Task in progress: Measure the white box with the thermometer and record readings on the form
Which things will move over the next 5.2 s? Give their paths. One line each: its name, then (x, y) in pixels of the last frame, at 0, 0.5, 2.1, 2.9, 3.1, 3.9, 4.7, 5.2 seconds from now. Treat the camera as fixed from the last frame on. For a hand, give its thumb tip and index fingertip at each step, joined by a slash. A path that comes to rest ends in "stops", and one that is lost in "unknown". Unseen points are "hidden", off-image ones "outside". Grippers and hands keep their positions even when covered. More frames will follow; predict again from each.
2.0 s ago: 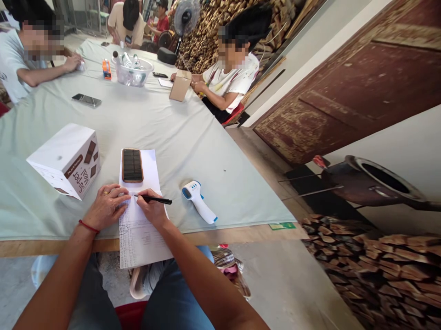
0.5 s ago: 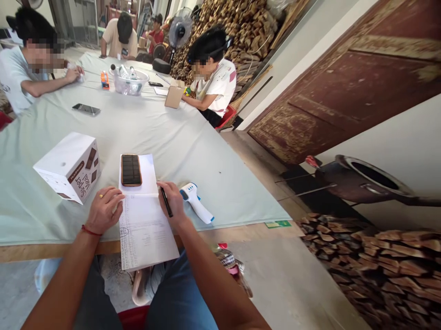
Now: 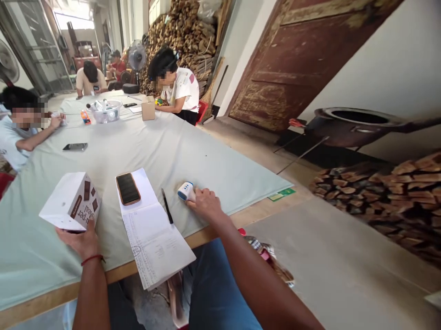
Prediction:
white and blue infrared thermometer: (189, 194) (126, 209) (163, 211) (192, 193) (196, 198) stops
black pen: (167, 205) (167, 205) (167, 205) (167, 205) (167, 205) (159, 213) stops
right hand: (187, 200)/(192, 191) (125, 213)/(122, 224) (156, 219)/(152, 212) (191, 199)/(195, 191) (174, 199)/(175, 193) (148, 207)/(141, 209) (144, 215)/(142, 215) (143, 215)/(141, 216)

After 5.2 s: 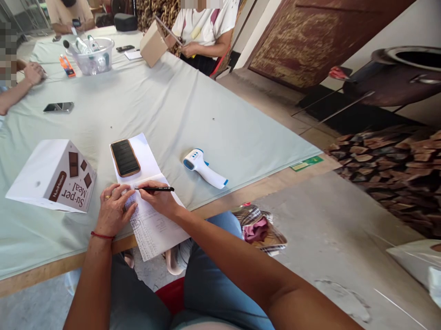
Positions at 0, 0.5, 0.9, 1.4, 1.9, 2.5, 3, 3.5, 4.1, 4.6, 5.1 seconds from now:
white Super Meal box: (54, 176) (54, 176) (54, 176) (54, 176) (54, 176) (54, 176) (54, 176) (54, 178) (69, 176) stops
white and blue infrared thermometer: (203, 168) (203, 168) (203, 168) (203, 168) (203, 168) (203, 168) (203, 168) (199, 164) (108, 189) (91, 182) (92, 180)
black pen: (156, 189) (156, 189) (156, 188) (157, 188) (157, 189) (158, 188) (174, 185) stops
left hand: (134, 203)/(135, 192) (134, 203)/(135, 193) (134, 203)/(135, 193) (135, 203)/(135, 193) (134, 203)/(134, 193) (134, 203)/(134, 193) (124, 200)/(123, 198) (80, 193)/(42, 197) (74, 195)/(65, 191) stops
right hand: (140, 190)/(137, 190) (141, 190)/(137, 191) (142, 189)/(138, 191) (142, 189)/(139, 191) (143, 190)/(139, 192) (144, 190)/(141, 191) (161, 175)/(153, 170) (196, 171)/(202, 163) (101, 193)/(111, 203) (85, 185)/(98, 196) (82, 184)/(96, 195)

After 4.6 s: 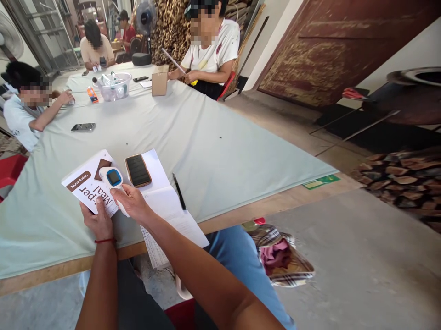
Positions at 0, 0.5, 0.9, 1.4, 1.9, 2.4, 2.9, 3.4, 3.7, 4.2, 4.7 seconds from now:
white Super Meal box: (92, 183) (92, 184) (86, 183) (80, 181) stops
white and blue infrared thermometer: (116, 185) (117, 184) (131, 186) (192, 182) (209, 174) (213, 181) stops
black pen: (178, 192) (178, 192) (178, 192) (178, 192) (178, 192) (186, 184) (170, 195) stops
left hand: (98, 198)/(90, 194) (99, 197)/(88, 195) (98, 200)/(76, 200) (121, 202)/(111, 195) (135, 203)/(135, 199) (144, 210)/(145, 203) stops
right hand: (109, 189)/(118, 199) (107, 188)/(116, 198) (127, 194)/(131, 200) (185, 189)/(179, 183) (203, 181)/(209, 172) (183, 182)/(175, 174) (157, 193)/(149, 193) (154, 199)/(155, 202) stops

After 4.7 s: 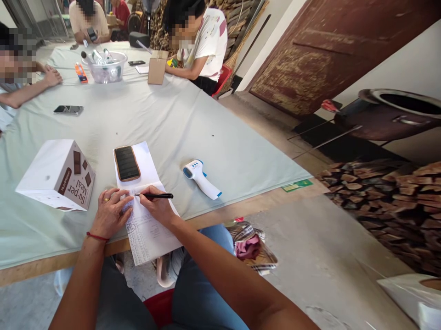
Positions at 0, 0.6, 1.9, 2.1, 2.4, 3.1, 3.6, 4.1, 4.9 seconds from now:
white Super Meal box: (58, 175) (58, 175) (58, 175) (58, 175) (58, 175) (79, 178) (75, 177) (76, 176) (71, 177)
white and blue infrared thermometer: (201, 179) (201, 179) (201, 179) (201, 179) (201, 179) (184, 174) (108, 185) (99, 178) (105, 182)
black pen: (155, 195) (158, 195) (157, 195) (162, 194) (170, 189) (165, 187) stops
left hand: (130, 207)/(133, 200) (130, 207)/(133, 199) (130, 207)/(133, 200) (125, 205)/(128, 200) (100, 197)/(59, 196) (77, 194)/(71, 189) (77, 194)/(67, 188) (83, 193)/(67, 188) (87, 194)/(53, 193)
right hand: (141, 196)/(141, 199) (143, 195)/(143, 197) (143, 196)/(144, 198) (146, 192)/(146, 194) (166, 180)/(157, 175) (177, 175)/(176, 177) (101, 193)/(107, 204) (92, 186)/(100, 192) (101, 193)/(108, 199)

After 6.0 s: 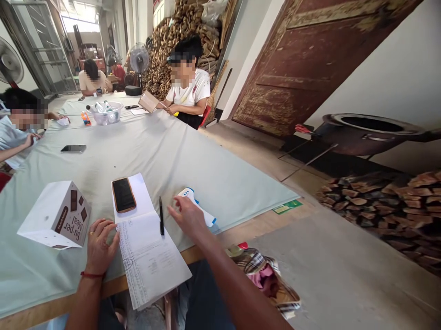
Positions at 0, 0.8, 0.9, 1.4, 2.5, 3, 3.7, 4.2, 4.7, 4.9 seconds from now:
black pen: (161, 216) (156, 225) (152, 226) (153, 230) (153, 229) (152, 230) (152, 229) (155, 228) (153, 228) (157, 228)
left hand: (116, 231)/(117, 226) (128, 241)/(129, 235) stops
right hand: (171, 207)/(174, 198) (144, 218)/(137, 217) (139, 222)/(134, 222) (137, 230)/(140, 233) (138, 229)/(141, 233) (139, 230)/(141, 234) (139, 229)/(142, 233) (141, 228)/(143, 231) stops

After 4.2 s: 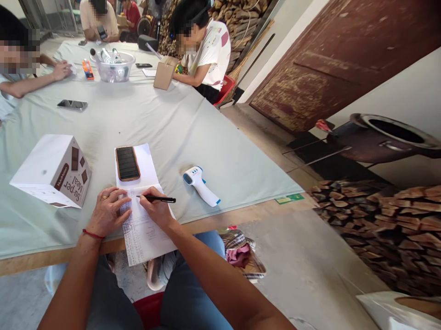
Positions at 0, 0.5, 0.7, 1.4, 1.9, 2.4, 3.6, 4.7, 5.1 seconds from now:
white Super Meal box: (54, 171) (54, 171) (54, 171) (50, 173) (64, 173) (84, 175) (86, 176) (60, 170) (58, 171)
white and blue infrared thermometer: (200, 185) (200, 185) (200, 185) (200, 185) (187, 176) (113, 197) (109, 204) (181, 189) (187, 176)
black pen: (157, 198) (155, 198) (160, 197) (163, 189) stops
left hand: (129, 209)/(131, 201) (128, 209)/(131, 201) (128, 209)/(130, 201) (86, 190)/(26, 196) (75, 191)/(54, 186) (75, 190)/(74, 185) (80, 190)/(76, 186) (89, 193)/(36, 191) (110, 196)/(102, 188)
right hand: (142, 197)/(143, 200) (141, 197)/(143, 201) (143, 195)/(144, 198) (172, 180)/(159, 172) (181, 182)/(183, 177) (110, 206)/(114, 216) (102, 211)/(110, 216) (174, 194)/(169, 187) (181, 184)/(185, 176)

